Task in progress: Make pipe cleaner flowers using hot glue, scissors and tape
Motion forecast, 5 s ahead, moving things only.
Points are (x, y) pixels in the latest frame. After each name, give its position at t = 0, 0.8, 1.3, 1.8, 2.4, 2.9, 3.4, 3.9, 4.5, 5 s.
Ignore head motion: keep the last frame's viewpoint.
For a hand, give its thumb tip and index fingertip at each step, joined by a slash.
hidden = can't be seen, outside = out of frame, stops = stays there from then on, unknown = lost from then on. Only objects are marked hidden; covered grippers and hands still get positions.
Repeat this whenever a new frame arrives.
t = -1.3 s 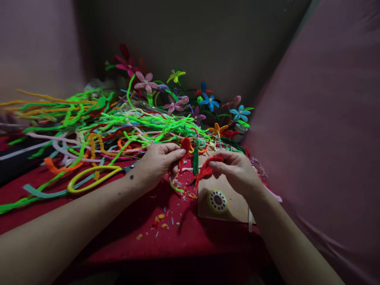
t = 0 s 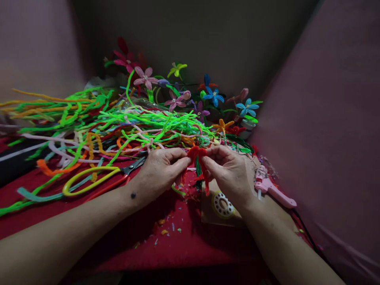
red pipe cleaner petal: (193, 153) (193, 155) (193, 155) (193, 154) (192, 151) (192, 151) (189, 154) (191, 156) (191, 162) (192, 163)
red pipe cleaner petal: (202, 154) (201, 155) (200, 155) (200, 154) (199, 153) (199, 153) (196, 155) (196, 159) (195, 163) (196, 164)
left hand: (192, 160)/(187, 173) (191, 161)/(188, 174) (191, 162)/(192, 173) (192, 161)/(194, 170) (193, 159)/(193, 168) (191, 157)/(194, 164) (193, 160)/(193, 165) (193, 155)/(193, 145) (191, 158)/(193, 161) (192, 158)/(195, 162)
right hand: (202, 157)/(205, 160) (200, 158)/(203, 161) (200, 159)/(202, 160) (200, 158)/(201, 159) (196, 162)/(199, 168) (193, 165)/(194, 168) (192, 168)/(189, 170) (195, 172)/(195, 177) (194, 172)/(191, 181) (196, 172)/(194, 182)

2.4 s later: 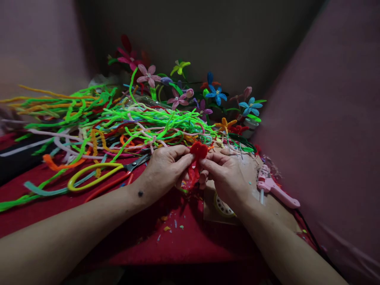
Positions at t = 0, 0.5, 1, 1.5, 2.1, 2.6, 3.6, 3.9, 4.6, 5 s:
red pipe cleaner petal: (195, 149) (195, 148) (192, 151) (194, 154) (194, 160) (195, 160) (207, 162) (207, 163) (206, 160) (206, 152)
red pipe cleaner petal: (202, 150) (202, 151) (199, 153) (199, 156) (198, 161) (199, 161) (213, 163) (214, 164) (213, 161) (213, 154)
left hand: (196, 156)/(196, 166) (194, 155)/(197, 162) (196, 158)/(196, 162) (196, 153)/(196, 143) (194, 155)/(197, 158) (195, 155)/(198, 160) (195, 170)/(209, 170) (197, 168)/(209, 169) (189, 168)/(206, 167) (195, 164)/(200, 145)
right hand: (199, 160)/(202, 165) (196, 162)/(197, 165) (195, 165)/(192, 167) (198, 170)/(198, 174) (197, 169)/(194, 179) (199, 170)/(197, 180) (214, 163)/(205, 160) (217, 164)/(209, 158) (216, 162)/(208, 159) (215, 158)/(207, 165)

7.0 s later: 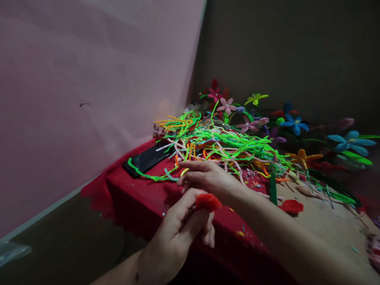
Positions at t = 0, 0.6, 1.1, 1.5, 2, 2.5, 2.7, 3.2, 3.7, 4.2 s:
red pipe cleaner petal: (204, 201) (149, 200) (146, 196) (151, 198) (153, 200) (155, 194) (159, 192) (169, 183) (164, 185) (161, 190)
red pipe cleaner petal: (214, 203) (159, 199) (156, 195) (161, 198) (163, 200) (164, 194) (167, 191) (177, 182) (172, 184) (169, 189)
pile of colorful pipe cleaners: (217, 142) (217, 142) (217, 142) (217, 142) (217, 142) (210, 142) (214, 141) (218, 142) (210, 141) (203, 140)
left hand: (208, 206)/(213, 215) (154, 202)/(160, 208) (149, 200)/(157, 197) (154, 200)/(161, 201) (155, 201)/(163, 204) (159, 198)/(165, 197) (160, 195)/(167, 198) (171, 187)/(176, 186) (166, 188)/(171, 188) (161, 192)/(168, 191)
right hand: (185, 177)/(175, 165) (152, 177)/(166, 165) (149, 179)/(165, 166) (150, 176)/(162, 167) (149, 178)/(164, 165) (155, 143)/(150, 132) (167, 141)/(165, 134) (190, 144)/(185, 140) (187, 146)/(180, 146) (157, 169)/(147, 164)

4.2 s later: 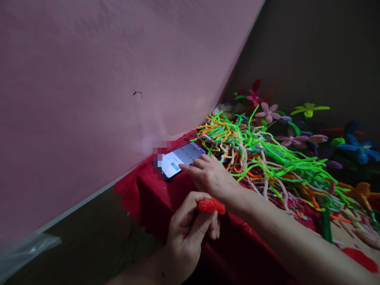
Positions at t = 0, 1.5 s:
red pipe cleaner petal: (207, 206) (239, 212)
red pipe cleaner petal: (218, 207) (252, 216)
left hand: (207, 209)/(216, 209) (240, 215)/(242, 221)
right hand: (194, 175)/(181, 166) (212, 167)/(201, 155)

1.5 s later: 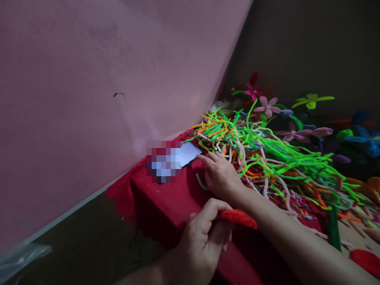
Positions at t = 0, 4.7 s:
right hand: (207, 168)/(197, 155) (200, 163)/(193, 150)

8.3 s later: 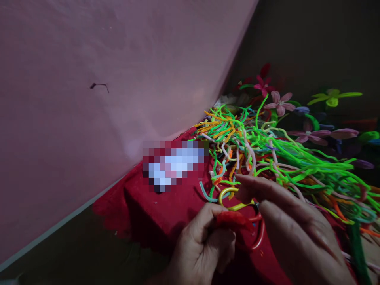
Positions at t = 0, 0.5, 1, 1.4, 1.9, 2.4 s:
red pipe cleaner petal: (229, 220) (241, 221) (263, 216) (273, 225) (302, 242) (333, 257)
red pipe cleaner petal: (243, 224) (254, 222) (274, 214) (287, 228) (319, 242) (350, 259)
left hand: (233, 222)/(234, 231) (247, 234)/(250, 238) (249, 241)/(251, 233) (268, 245)/(262, 239) (301, 272)/(293, 271) outside
right hand: (254, 203)/(242, 181) (255, 231)/(243, 211) (276, 223)/(269, 213) (306, 276)/(290, 215) (311, 276)/(300, 283) outside

